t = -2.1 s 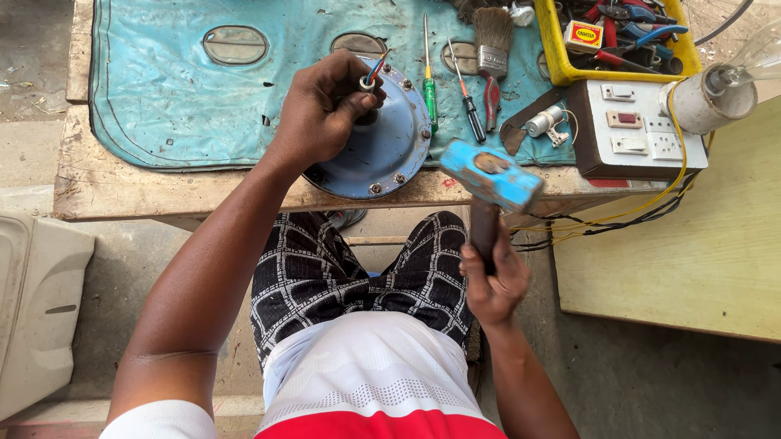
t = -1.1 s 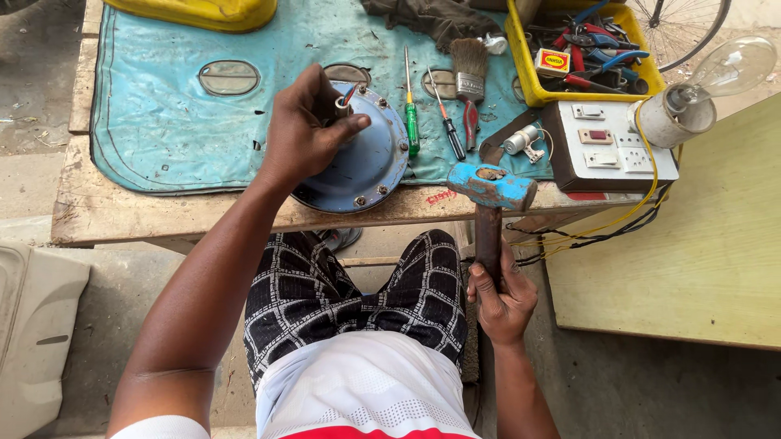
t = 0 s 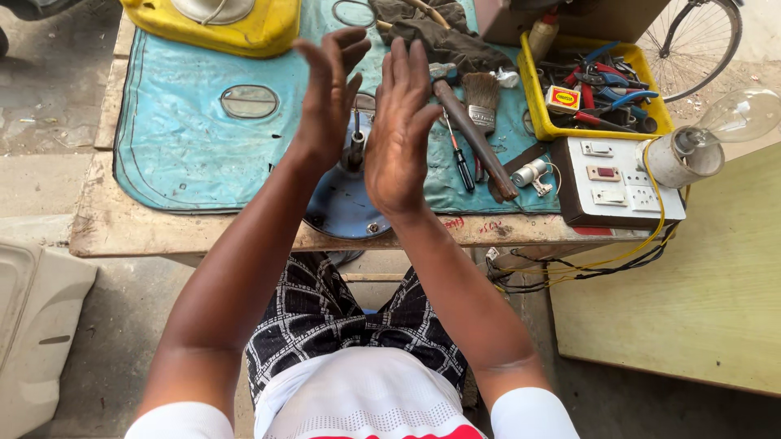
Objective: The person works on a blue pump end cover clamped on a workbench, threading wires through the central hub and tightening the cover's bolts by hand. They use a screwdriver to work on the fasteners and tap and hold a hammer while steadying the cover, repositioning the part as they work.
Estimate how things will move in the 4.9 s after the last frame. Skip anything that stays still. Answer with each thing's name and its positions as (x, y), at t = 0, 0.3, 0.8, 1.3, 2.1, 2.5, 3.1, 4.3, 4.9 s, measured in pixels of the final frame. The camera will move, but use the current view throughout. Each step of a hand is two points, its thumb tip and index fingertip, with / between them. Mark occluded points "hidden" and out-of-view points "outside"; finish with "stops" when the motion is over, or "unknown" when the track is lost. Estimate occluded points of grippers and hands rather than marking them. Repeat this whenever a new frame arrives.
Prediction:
round blue pump housing with shaft: (350, 177) (341, 172) (359, 173) (356, 170) (356, 179) (360, 174) (360, 168) (365, 186) (364, 187)
green-handled screwdriver: (418, 132) (418, 132) (418, 132) (418, 132) (418, 132) (418, 132) (418, 132) (483, 173) (439, 160)
left hand: (296, 53)/(365, 34) (313, 104)/(319, 39) (357, 145)/(368, 112) (362, 142)/(365, 128) (371, 152)/(366, 128) (391, 152)/(359, 133) (390, 146)/(361, 131) (367, 256)/(379, 158) (368, 255)/(387, 156)
right hand: (440, 113)/(415, 48) (445, 40)/outside (519, 97)/(489, 38) (479, 174)/(490, 140) (502, 163)/(509, 161) (416, 145)/(410, 132) (440, 167)/(440, 154) (590, 159)/(617, 124) (581, 160)/(534, 146)

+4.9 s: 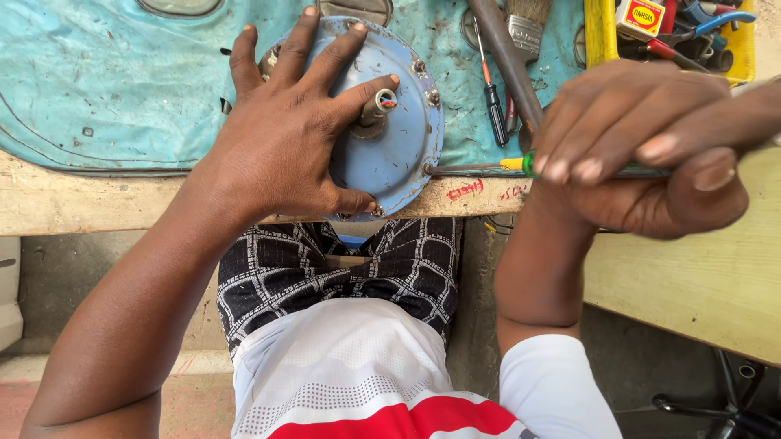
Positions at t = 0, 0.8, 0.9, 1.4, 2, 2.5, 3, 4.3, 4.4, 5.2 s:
round blue pump housing with shaft: (354, 119) (358, 130) (358, 131) (356, 123) (342, 104) (351, 108) (342, 109) (344, 98) (344, 97) (345, 114)
green-handled screwdriver: (527, 165) (472, 88) (472, 88) (517, 119) (655, 268) (564, 216) (565, 198) (544, 171) (545, 180) (575, 232)
left hand: (361, 216)/(392, 83) (385, 211)/(395, 98) (386, 210)/(393, 101) (381, 190)/(384, 82) (374, 150)/(319, 63) (352, 71)/(362, 46) (382, 62)/(348, 49) (364, 56)/(379, 14) (361, 54)/(373, 22) (328, 44)/(343, 36)
right hand: (744, 169)/(665, 132) (598, 236)/(591, 234) (589, 234)/(599, 231) (742, 175)/(652, 133) (668, 251)/(736, 244) (575, 206)/(616, 205) (583, 196)/(612, 200) (587, 154)/(596, 143) (588, 170)/(607, 161) (596, 226)/(623, 227)

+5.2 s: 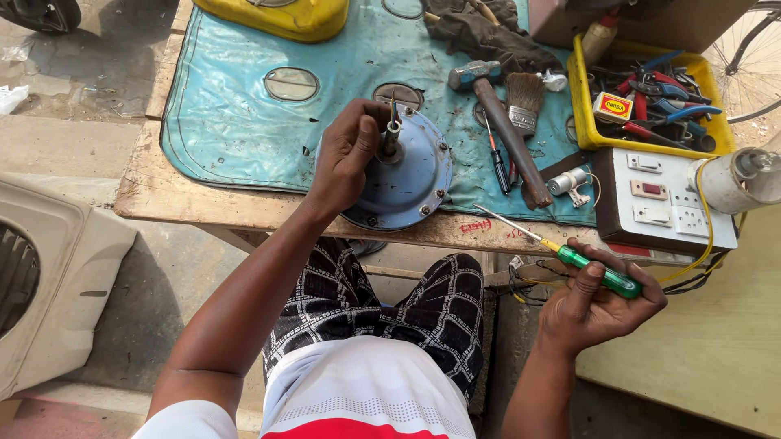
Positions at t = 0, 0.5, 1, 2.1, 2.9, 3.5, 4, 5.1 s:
round blue pump housing with shaft: (387, 165) (385, 166) (386, 168) (381, 164) (549, 263) (551, 256) (559, 250) (424, 162)
green-handled screwdriver: (556, 249) (541, 239) (548, 241) (478, 152) (492, 148) stops
left hand: (379, 119)/(390, 117) (401, 137)/(382, 133) (395, 136)/(385, 125) (351, 140)/(342, 111) (465, 315)/(434, 249) (502, 319)/(496, 211) (493, 319)/(456, 206) (405, 160)/(368, 119)
right hand: (598, 270)/(628, 275) (576, 257)/(610, 264) (589, 263)/(627, 267) (489, 177)/(505, 177) (638, 227)/(615, 203) (720, 252)/(701, 199) (639, 292)/(650, 222) (462, 143)/(481, 151)

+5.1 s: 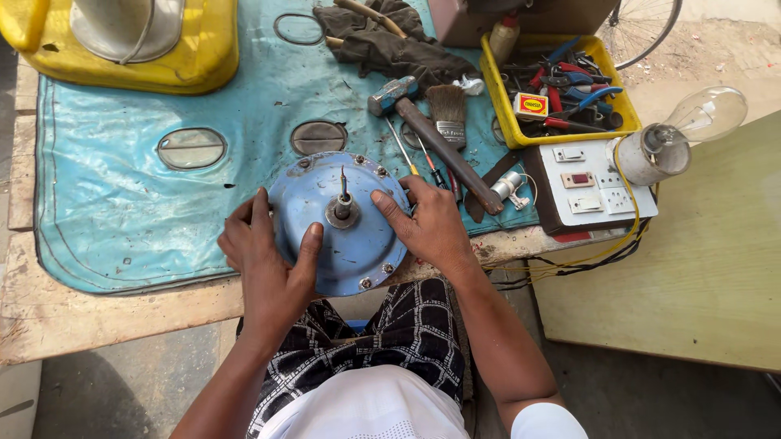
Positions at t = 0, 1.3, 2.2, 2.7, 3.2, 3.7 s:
round blue pump housing with shaft: (339, 223) (356, 230) (351, 230) (359, 239) (345, 234) (351, 249)
green-handled screwdriver: (411, 167) (411, 167) (411, 167) (411, 167) (500, 218) (509, 265)
left hand: (317, 228)/(262, 190) (350, 212)/(360, 192) (352, 207)/(342, 206) (362, 230)/(330, 197) (417, 294)/(413, 261) (430, 288)/(436, 263)
right hand: (376, 196)/(399, 192) (486, 283)/(486, 279) (485, 278)/(485, 275) (433, 224)/(443, 202) (554, 262)/(576, 248) (583, 303)/(622, 284)

